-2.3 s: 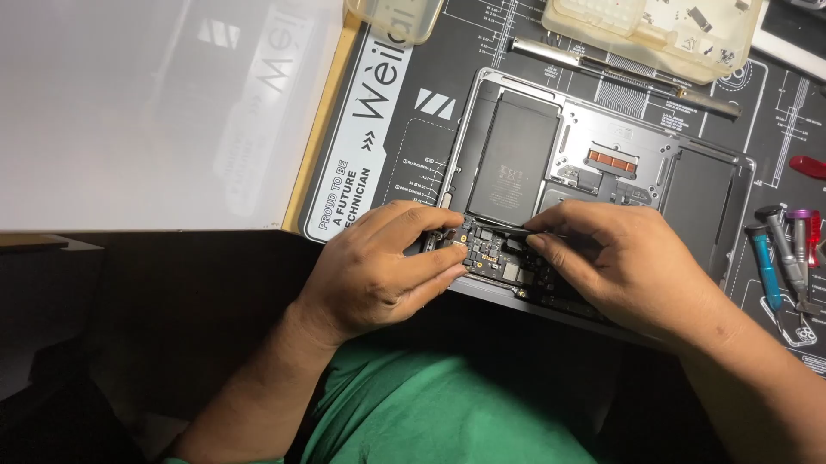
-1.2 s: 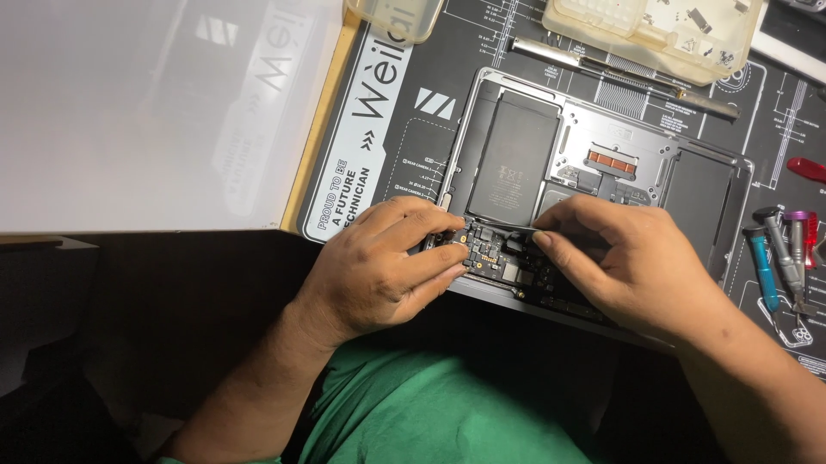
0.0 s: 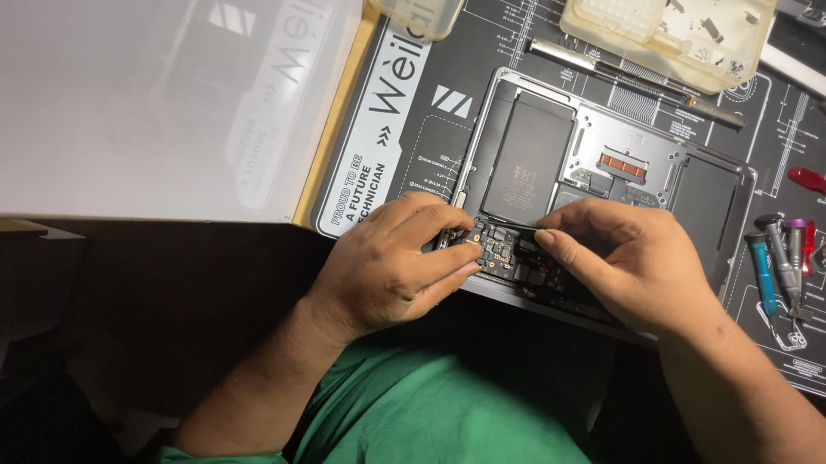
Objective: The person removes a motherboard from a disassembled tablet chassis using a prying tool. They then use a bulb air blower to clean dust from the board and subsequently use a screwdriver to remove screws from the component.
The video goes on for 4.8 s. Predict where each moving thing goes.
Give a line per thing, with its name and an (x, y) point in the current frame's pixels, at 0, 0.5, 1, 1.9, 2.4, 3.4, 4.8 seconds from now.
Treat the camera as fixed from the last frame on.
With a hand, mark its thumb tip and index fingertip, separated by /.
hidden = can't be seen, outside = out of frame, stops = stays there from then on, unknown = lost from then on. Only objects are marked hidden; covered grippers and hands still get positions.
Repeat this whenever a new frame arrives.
long black motherboard: (550, 272) (551, 271) (552, 272) (544, 257) (544, 257) (542, 256) (551, 271)
black tweezers: (529, 228) (527, 227) (529, 226) (516, 252) (516, 253) (514, 252) (523, 226)
left hand: (474, 258)/(470, 251) (472, 263)/(482, 236) (472, 261)/(479, 238) stops
right hand: (544, 238)/(541, 235) (540, 235)/(541, 243) (543, 230)/(540, 239) (534, 261)/(535, 261) (535, 261)/(536, 263) (532, 265)/(533, 262) (535, 238)/(533, 231)

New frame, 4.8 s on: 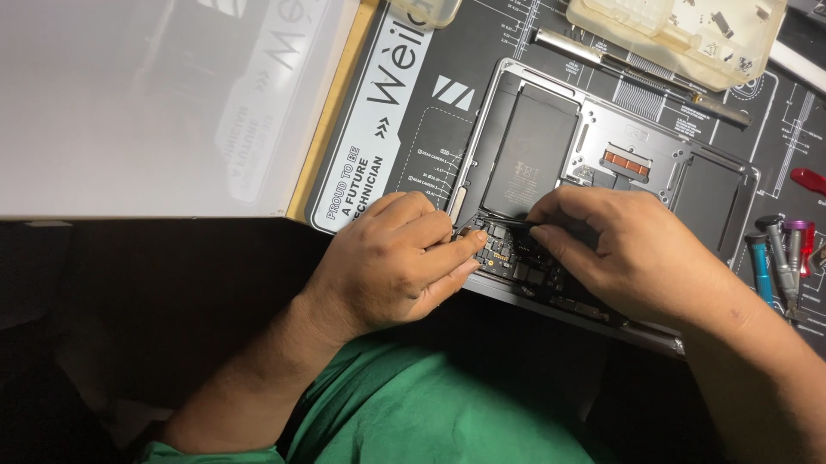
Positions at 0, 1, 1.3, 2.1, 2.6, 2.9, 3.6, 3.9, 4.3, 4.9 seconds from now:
long black motherboard: (552, 271) (553, 269) (555, 270) (567, 277) (590, 283) (593, 283) (600, 287) (598, 284) (616, 291) (598, 284)
black tweezers: (524, 223) (508, 220) (507, 220) (597, 227) (793, 282) (790, 288) (794, 285) (800, 286) (801, 317) (676, 357)
left hand: (471, 258)/(479, 240) (472, 257)/(479, 237) (471, 258)/(479, 237) (475, 259)/(485, 239) (494, 243)/(500, 206) (492, 221)/(488, 224) (518, 283)/(527, 208) (513, 283)/(536, 228) (545, 283)/(541, 244) (537, 282)/(534, 244)
right hand: (537, 236)/(534, 228) (518, 229)/(540, 234) (517, 227)/(544, 236) (594, 238)/(601, 239) (797, 293)/(805, 293) (797, 292)/(802, 290) (801, 295)/(798, 292) (805, 295)/(802, 292) (759, 308)/(784, 302) (677, 340)/(692, 320)

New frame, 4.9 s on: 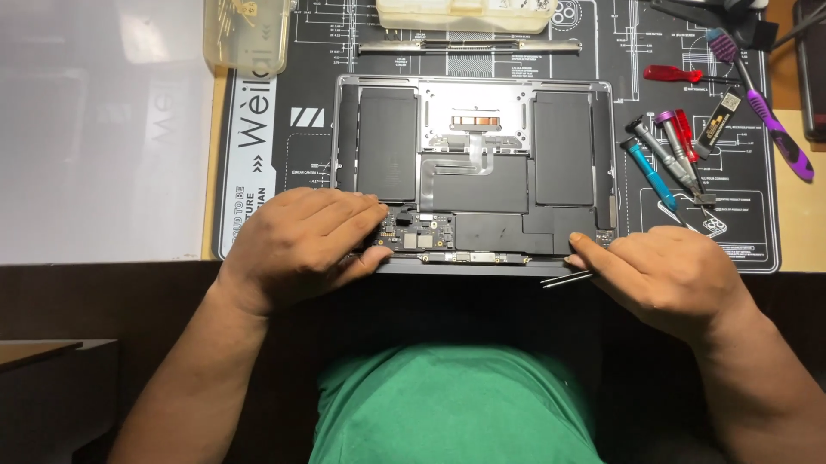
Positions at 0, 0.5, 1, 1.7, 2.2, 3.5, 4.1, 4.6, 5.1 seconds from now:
black tweezers: (578, 276) (570, 278) (572, 290) (575, 283) (582, 285) (600, 287) (630, 279) (625, 272) (650, 268)
left hand: (389, 244)/(381, 213) (392, 258)/(382, 203) (396, 248)/(369, 239) (393, 245)/(370, 244) (387, 255)/(364, 217) (390, 260)/(385, 214) (386, 244)/(388, 220) (388, 247)/(390, 227) (380, 258)/(391, 216)
right hand: (578, 261)/(576, 237) (581, 247)/(570, 235) (587, 250)/(574, 245) (588, 245)/(575, 237) (594, 241)/(584, 242) (600, 257)/(602, 242) (622, 245)/(630, 227) (612, 249)/(614, 231) (635, 274)/(625, 248)

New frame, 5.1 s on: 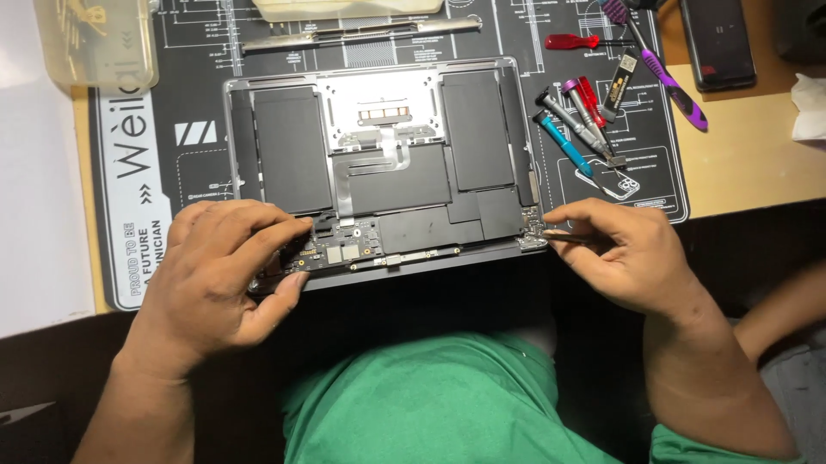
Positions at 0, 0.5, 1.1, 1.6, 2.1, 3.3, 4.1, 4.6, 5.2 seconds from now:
black tweezers: (574, 237) (560, 233) (552, 236) (577, 237) (567, 248) (560, 249) (572, 250) (567, 255) (564, 255)
right hand: (561, 245)/(549, 221) (544, 239)/(529, 225) (546, 236)/(531, 219) (585, 250)/(591, 241) (579, 259)/(581, 248) (566, 258)/(570, 249) (585, 258)/(589, 255) (574, 264)/(580, 260) (572, 263)/(577, 260)

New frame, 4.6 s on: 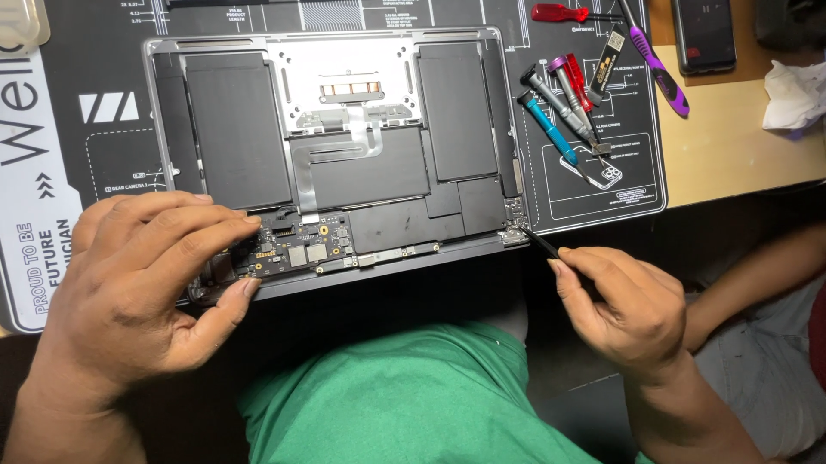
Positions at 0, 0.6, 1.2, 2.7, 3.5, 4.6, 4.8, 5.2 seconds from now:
long black motherboard: (360, 231) (359, 230) (359, 229) (366, 201) (347, 157) outside outside outside
black tweezers: (549, 250) (546, 250) (541, 251) (570, 209) (585, 174) (526, 53) stops
left hand: (249, 277)/(247, 231) (248, 277)/(246, 231) (250, 273)/(248, 229) (213, 226)/(229, 229) (128, 160)/(164, 175) outside outside outside
right hand: (555, 260)/(561, 255) (554, 259)/(559, 256) (545, 259)/(552, 259) (576, 215)/(585, 214) (591, 183)/(602, 184) outside outside outside

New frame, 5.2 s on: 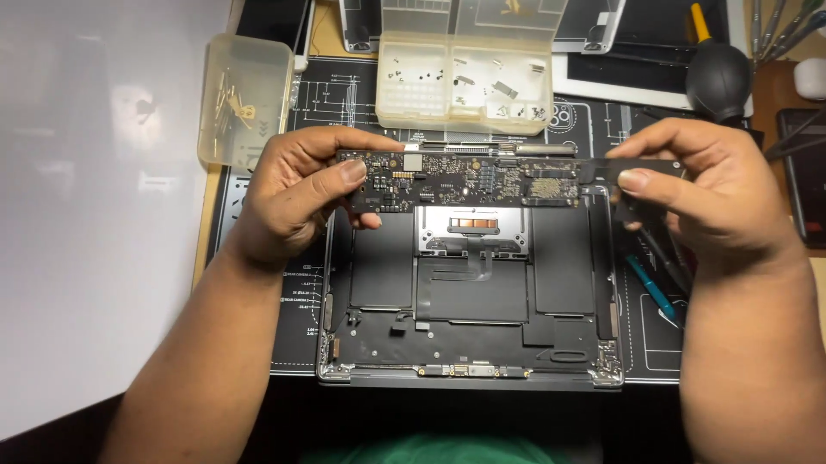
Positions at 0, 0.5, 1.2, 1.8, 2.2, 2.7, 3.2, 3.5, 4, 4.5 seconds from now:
long black motherboard: (506, 180) (510, 206) (489, 248) (490, 260) (472, 215) (464, 221) (465, 232) (466, 235) (472, 239) (472, 239)
left hand: (362, 167)/(399, 144) (358, 199)/(400, 174) (357, 194)/(406, 181) (360, 182)/(423, 176) (421, 223)/(443, 194) (427, 214)/(438, 220) (430, 230)/(439, 234) stops
right hand: (623, 178)/(615, 159) (641, 193)/(631, 181) (613, 275)/(604, 266) (586, 304)/(553, 288) (535, 281)/(523, 269) (522, 293)/(512, 278) (528, 309)/(521, 294) (531, 308)/(528, 296) (546, 316)/(536, 300) (544, 315)/(533, 301)

